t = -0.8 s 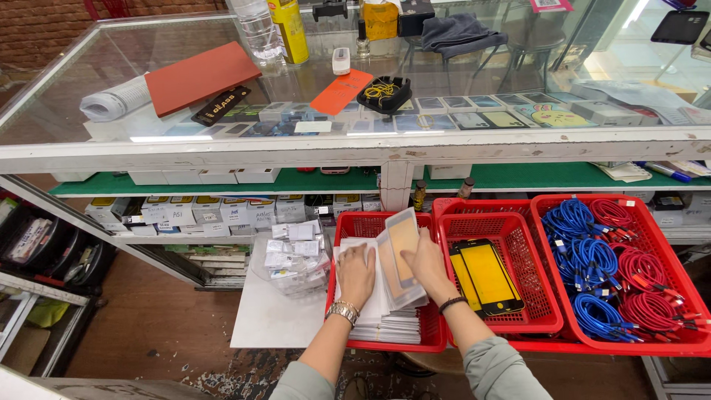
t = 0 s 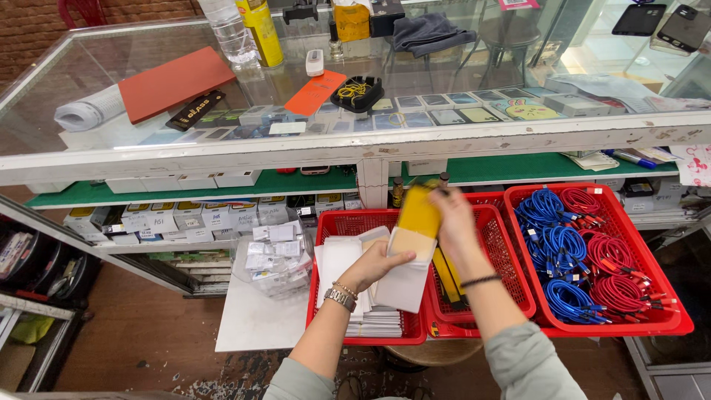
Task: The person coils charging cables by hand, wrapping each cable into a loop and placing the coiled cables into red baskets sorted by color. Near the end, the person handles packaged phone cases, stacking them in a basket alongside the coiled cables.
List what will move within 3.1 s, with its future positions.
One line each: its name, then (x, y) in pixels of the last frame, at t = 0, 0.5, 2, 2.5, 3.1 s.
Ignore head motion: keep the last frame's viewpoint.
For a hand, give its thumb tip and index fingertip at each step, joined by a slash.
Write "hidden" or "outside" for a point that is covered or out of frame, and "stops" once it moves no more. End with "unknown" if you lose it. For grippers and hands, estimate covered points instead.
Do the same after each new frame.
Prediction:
translucent white sleeve: (403, 270) (347, 274) (336, 264) (336, 264) hidden
yellow screen protector with black border: (418, 222) (446, 268) (456, 270) (456, 270) hidden
translucent white sleeve: hidden (383, 265) (398, 258) (398, 266) (336, 272)
yellow screen protector with black border: hidden (383, 263) (399, 259) (435, 208) (465, 272)
left hand: (418, 252)/(420, 254) (345, 251)/(347, 220) (412, 237)/(411, 248) (413, 246)/(409, 249) (373, 265)/(366, 232)
right hand: (431, 190)/(433, 183) (443, 225)/(453, 211) (413, 219)/(412, 214) (458, 179)/(456, 176) (374, 259)/(391, 238)

